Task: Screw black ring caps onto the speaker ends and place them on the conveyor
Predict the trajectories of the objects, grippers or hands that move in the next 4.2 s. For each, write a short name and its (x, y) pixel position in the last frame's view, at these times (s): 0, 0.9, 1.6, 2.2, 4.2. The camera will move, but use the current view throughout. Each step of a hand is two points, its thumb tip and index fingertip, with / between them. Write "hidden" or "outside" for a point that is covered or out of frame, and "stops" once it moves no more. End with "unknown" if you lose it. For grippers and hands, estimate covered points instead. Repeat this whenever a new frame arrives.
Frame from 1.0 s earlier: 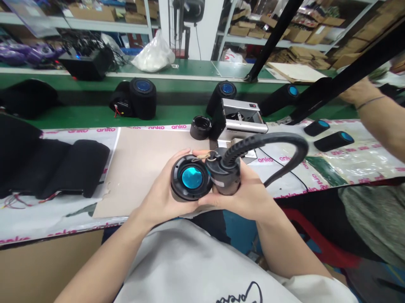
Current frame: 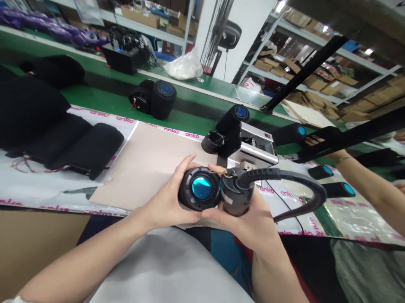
black corded electric screwdriver: (236, 191) (230, 191) outside (351, 151) outside
black cylindrical speaker with blue end: (200, 189) (199, 190) (216, 183) (223, 182) (218, 182)
black ring cap: (201, 188) (199, 189) (216, 181) (223, 179) (218, 179)
left hand: (206, 216)/(195, 153) (210, 237)/(203, 167) (223, 200)/(215, 160) (232, 201)/(223, 159) (223, 196)/(219, 162)
right hand: (202, 211)/(212, 170) (201, 212)/(211, 172) outside/(374, 162) (356, 141)/(302, 153) (404, 123)/(351, 128)

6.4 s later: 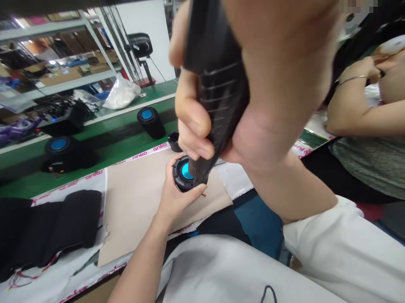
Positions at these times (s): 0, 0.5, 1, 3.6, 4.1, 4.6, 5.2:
black corded electric screwdriver: hidden hidden (253, 77) hidden hidden (224, 69) (170, 136)
black cylindrical speaker with blue end: (186, 173) (193, 182) (189, 173) hidden hidden hidden hidden
black ring cap: (186, 172) (193, 181) (188, 171) hidden hidden hidden hidden
black cylindrical speaker with blue end: hidden hidden hidden (43, 159) (59, 159) (76, 159) (142, 180)
left hand: (207, 184)/(183, 156) (206, 181)/(191, 170) (205, 183)/(183, 158) unknown

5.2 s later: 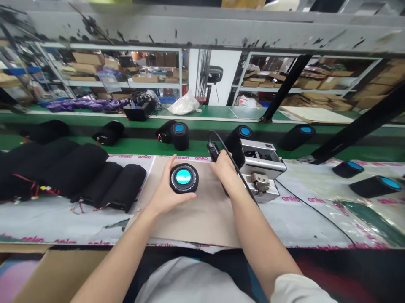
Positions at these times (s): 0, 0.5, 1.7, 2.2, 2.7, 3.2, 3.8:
black corded electric screwdriver: (216, 153) (223, 148) (219, 185) (215, 185) (212, 189) (260, 176) (362, 155)
black cylindrical speaker with blue end: (184, 179) (190, 185) (194, 189) (194, 190) (191, 192) (185, 191) (215, 197)
black ring cap: hidden hidden (194, 188) (196, 189) (193, 191) (184, 190) (211, 196)
left hand: (195, 194)/(176, 154) (194, 205)/(191, 169) (203, 208)/(184, 166) (204, 207)/(183, 166) (203, 222)/(182, 164) (201, 203)/(185, 171) (240, 211)/(226, 176)
right hand: (211, 160)/(217, 156) (216, 152)/(222, 147) (198, 203)/(202, 173) (197, 202)/(201, 172) (195, 204)/(200, 179) (238, 176)/(243, 163) (380, 149)/(331, 152)

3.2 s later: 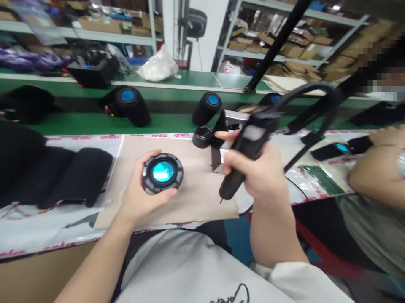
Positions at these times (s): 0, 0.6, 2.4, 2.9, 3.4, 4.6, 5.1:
black corded electric screwdriver: (246, 153) (366, 120) hidden hidden (358, 116) hidden hidden
black cylindrical speaker with blue end: (163, 174) (210, 176) (211, 173) stops
black ring cap: (163, 173) (209, 174) (211, 171) stops
left hand: (179, 188)/(159, 153) (222, 191)/(208, 155) (226, 188)/(209, 153) (224, 188)/(208, 152) (223, 188)/(206, 152) (226, 189)/(212, 153) (225, 190)/(213, 152)
right hand: (221, 154)/(227, 138) (401, 110)/(325, 119) unknown

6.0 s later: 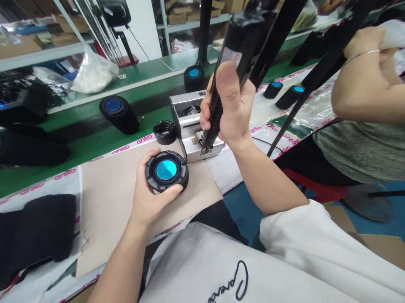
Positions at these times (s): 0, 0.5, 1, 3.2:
black corded electric screwdriver: (225, 76) (276, 45) (271, 25) hidden

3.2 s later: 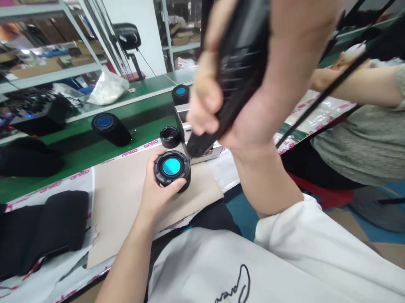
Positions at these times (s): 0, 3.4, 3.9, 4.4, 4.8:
black corded electric screwdriver: hidden hidden hidden (155, 142) (161, 148)
black ring cap: (170, 137) (170, 137) (170, 137) (166, 144) (163, 151)
left hand: (187, 178)/(165, 153) (79, 90)/(66, 85) unknown

